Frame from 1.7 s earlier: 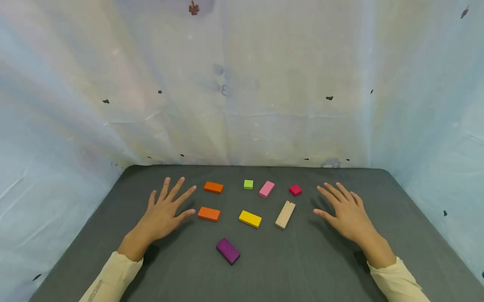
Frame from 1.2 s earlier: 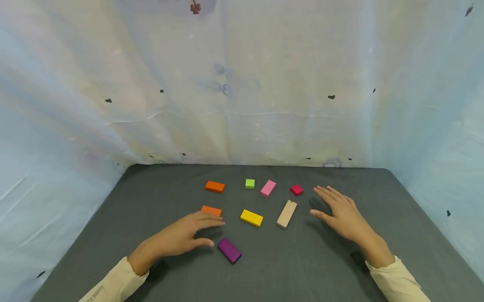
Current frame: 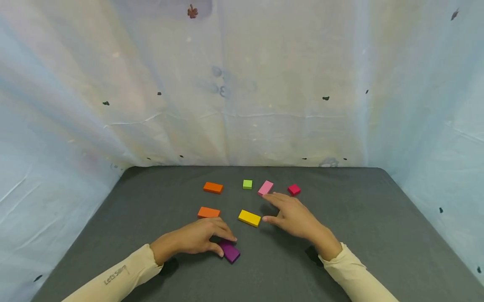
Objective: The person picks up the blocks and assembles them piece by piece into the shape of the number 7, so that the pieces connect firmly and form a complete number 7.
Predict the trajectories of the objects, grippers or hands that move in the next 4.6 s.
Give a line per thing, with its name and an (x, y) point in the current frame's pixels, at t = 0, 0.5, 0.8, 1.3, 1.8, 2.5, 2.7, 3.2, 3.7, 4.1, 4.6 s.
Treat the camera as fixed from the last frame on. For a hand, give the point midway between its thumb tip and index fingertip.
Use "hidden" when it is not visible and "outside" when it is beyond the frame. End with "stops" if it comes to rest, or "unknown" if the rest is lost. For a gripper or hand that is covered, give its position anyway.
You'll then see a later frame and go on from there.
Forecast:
purple rectangular block: (229, 251) (229, 250) (229, 251) (229, 252) (228, 253) (229, 252) (229, 251) (229, 253) (230, 253) (231, 253) (234, 261)
left hand: (227, 251) (227, 252) (227, 253) (226, 256) (226, 258) (226, 258) (227, 259) (228, 256) (229, 258) (231, 258) (235, 267)
right hand: (260, 209) (250, 213) (247, 214) (245, 217) (244, 219) (244, 219) (244, 219) (245, 218) stops

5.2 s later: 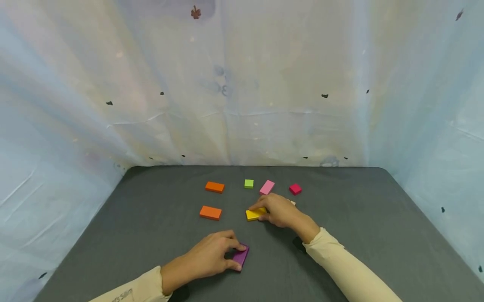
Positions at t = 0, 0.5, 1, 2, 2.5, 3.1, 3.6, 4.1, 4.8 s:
yellow rectangular block: (256, 214) (256, 213) (257, 210) (256, 222) (261, 227) (261, 228) (257, 233) (253, 234) (251, 235)
right hand: (251, 216) (251, 216) (252, 213) (251, 224) (255, 228) (256, 231) (252, 234) (248, 237) (247, 237)

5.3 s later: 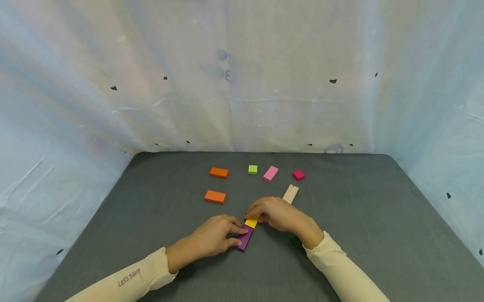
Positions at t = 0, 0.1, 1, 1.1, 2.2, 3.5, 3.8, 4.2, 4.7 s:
right hand: (249, 220) (249, 220) (248, 221) (248, 221) (248, 221) (265, 187) (267, 178) stops

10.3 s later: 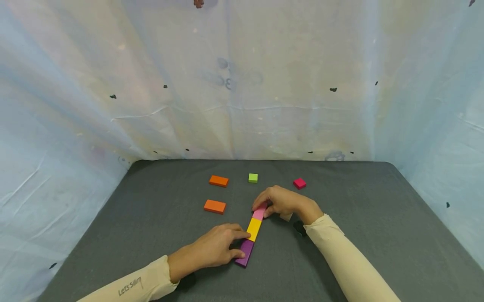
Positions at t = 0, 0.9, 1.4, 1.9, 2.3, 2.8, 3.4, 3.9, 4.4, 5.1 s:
left hand: (246, 249) (246, 249) (247, 249) (249, 240) (251, 237) (251, 238) stops
right hand: (255, 215) (262, 211) (274, 207) (284, 206) (285, 206) (285, 210) (285, 211) (285, 211) (285, 212) (283, 208)

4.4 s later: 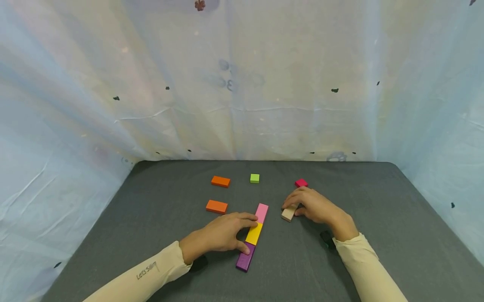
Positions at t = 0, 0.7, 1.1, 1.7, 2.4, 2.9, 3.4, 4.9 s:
long natural wood block: (290, 209) (288, 205) (288, 201) (285, 194) (282, 189) (279, 189) (275, 191) (267, 196)
right hand: (287, 212) (284, 208) (284, 203) (282, 197) (278, 191) (276, 190) (271, 192) (263, 198)

